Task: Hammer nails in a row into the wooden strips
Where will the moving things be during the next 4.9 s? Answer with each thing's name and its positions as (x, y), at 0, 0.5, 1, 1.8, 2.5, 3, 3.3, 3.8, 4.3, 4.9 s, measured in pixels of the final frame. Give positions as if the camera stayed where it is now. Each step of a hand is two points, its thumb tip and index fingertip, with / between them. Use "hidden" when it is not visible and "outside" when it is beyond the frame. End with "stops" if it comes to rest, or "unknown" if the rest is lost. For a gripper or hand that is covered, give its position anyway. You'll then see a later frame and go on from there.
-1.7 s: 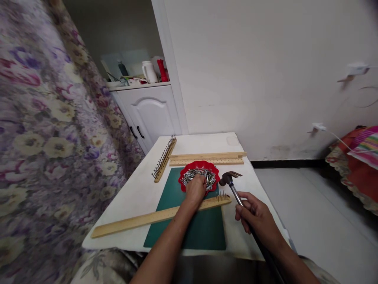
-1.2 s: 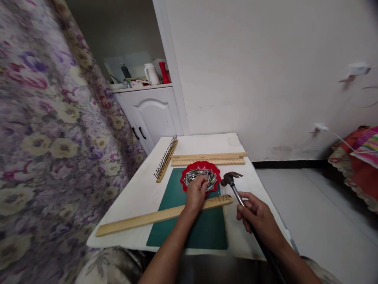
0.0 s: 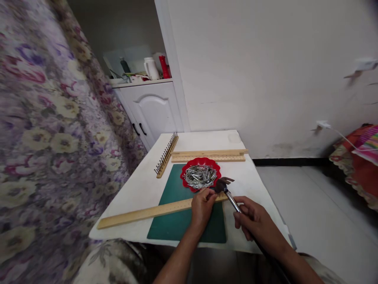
claw hammer: (240, 213) (238, 214) (241, 207) (241, 205) (240, 205) (241, 204) (241, 204) (240, 205) (235, 210) (233, 210)
steel nail: hidden hidden hidden hidden (206, 176) (210, 191) (213, 191) stops
left hand: (215, 195)/(217, 198) (215, 196)/(216, 199) (213, 196)/(215, 198) (205, 179)/(206, 181) (205, 179)/(207, 180) (211, 193)/(212, 194) (213, 193)/(215, 193) stops
right hand: (234, 212)/(229, 201) (233, 216)/(226, 203) (237, 207)/(232, 197) (236, 203)/(232, 194) (235, 203)/(232, 194) (236, 202)/(233, 194) (236, 203)/(233, 195) (235, 204)/(231, 195) (229, 209)/(225, 198) (229, 211)/(223, 199)

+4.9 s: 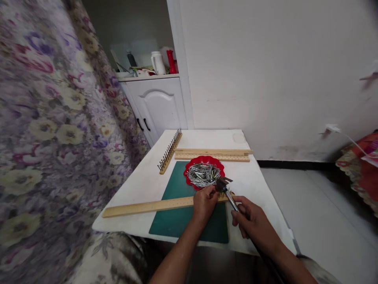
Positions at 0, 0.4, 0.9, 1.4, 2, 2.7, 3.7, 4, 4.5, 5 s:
claw hammer: (238, 211) (239, 211) (245, 204) (247, 204) (246, 203) (246, 200) (243, 201) (242, 202) (245, 203) (246, 203)
long wooden strip with a few nails: (169, 204) (169, 204) (169, 204) (171, 205) (166, 216) stops
left hand: (217, 193)/(218, 195) (217, 193)/(219, 194) (212, 194)/(215, 193) (210, 200)/(213, 197) (195, 212)/(193, 205) (217, 198)/(222, 198) (222, 200)/(227, 203) (222, 200)/(227, 203) (214, 206)/(218, 198) (219, 207)/(221, 198)
right hand: (233, 212)/(228, 199) (234, 211)/(229, 199) (241, 203)/(237, 195) (242, 202)/(240, 194) (241, 200)/(238, 192) (241, 196)/(239, 188) (238, 198)/(236, 190) (237, 198)/(235, 191) (240, 199)/(238, 192) (241, 200)/(238, 191)

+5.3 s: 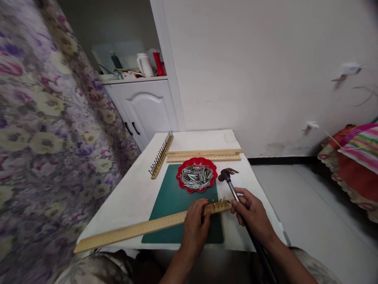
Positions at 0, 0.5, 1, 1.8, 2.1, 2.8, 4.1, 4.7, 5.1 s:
left hand: (208, 212)/(209, 204) (204, 216)/(207, 205) (215, 204)/(218, 205) (215, 209)/(218, 210) (214, 210)/(219, 211) (216, 213)/(220, 213) stops

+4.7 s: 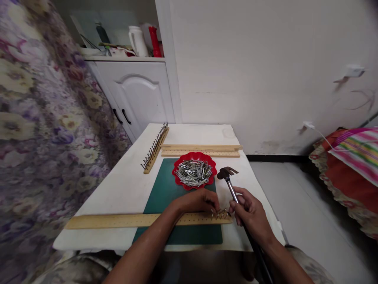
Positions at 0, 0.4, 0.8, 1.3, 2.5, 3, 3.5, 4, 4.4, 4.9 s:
claw hammer: (237, 203) (240, 203) (248, 222) (253, 217) (252, 218) (246, 215) (247, 214) (247, 214) (247, 214) (244, 216)
long wooden strip with a few nails: (149, 220) (149, 220) (149, 220) (149, 220) (152, 224) (147, 248) (158, 243) (166, 247) stops
steel nail: hidden hidden hidden (193, 177) hidden hidden hidden (204, 190) (209, 191) (208, 192)
left hand: (218, 215)/(219, 214) (217, 215)/(218, 214) (218, 216)/(217, 216) (193, 183)/(195, 184) (185, 226)/(187, 216) (186, 226)/(185, 222) (185, 230)/(183, 226) (202, 191)/(206, 192) (207, 191)/(212, 192) (207, 191)/(211, 194)
right hand: (231, 200)/(230, 191) (234, 201)/(232, 192) (242, 221)/(238, 208) (250, 216)/(247, 205) (248, 217)/(245, 206) (242, 214)/(239, 203) (242, 214)/(239, 203) (243, 213)/(240, 203) (242, 213)/(240, 204) (240, 213)/(238, 205)

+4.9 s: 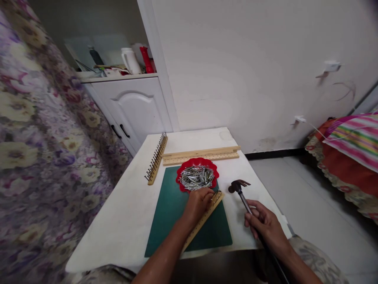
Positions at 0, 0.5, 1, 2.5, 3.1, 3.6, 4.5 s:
claw hammer: (250, 214) (246, 213) (244, 212) (239, 223) (240, 223) (248, 214) (252, 212)
steel nail: (213, 195) (212, 201) (220, 200) (217, 202) (217, 202) (216, 203) (216, 205)
left hand: (212, 194)/(216, 197) (211, 202)/(214, 203) (219, 200)/(223, 198) (217, 201)/(216, 206) (217, 202)/(217, 206) (218, 202)/(219, 204) (195, 183)/(195, 185)
right hand: (245, 212)/(243, 204) (240, 210)/(239, 202) (239, 210)/(238, 202) (232, 222)/(229, 211) (233, 222)/(229, 210) (241, 213)/(239, 203) (248, 211)/(244, 202)

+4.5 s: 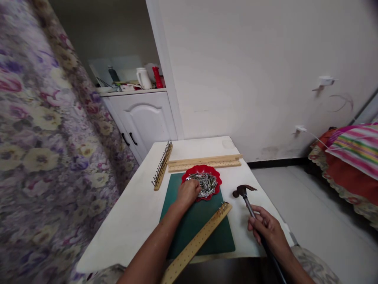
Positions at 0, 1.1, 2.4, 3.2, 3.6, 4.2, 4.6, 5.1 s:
claw hammer: (254, 217) (253, 219) (252, 220) (246, 226) (242, 229) (241, 226) (245, 221) (250, 216)
steel nail: hidden (207, 188) (219, 204) stops
left hand: (199, 189)/(199, 191) (209, 188)/(209, 188) (218, 204)/(219, 206) (218, 207)/(221, 209) (217, 208)/(221, 209) (218, 209)/(220, 211) (218, 209)/(221, 210) (215, 208)/(219, 207)
right hand: (250, 216)/(246, 208) (248, 216)/(244, 209) (247, 216)/(245, 209) (241, 225)/(237, 215) (236, 229)/(231, 218) (235, 227)/(230, 216) (240, 219)/(236, 209) (246, 214)/(242, 207)

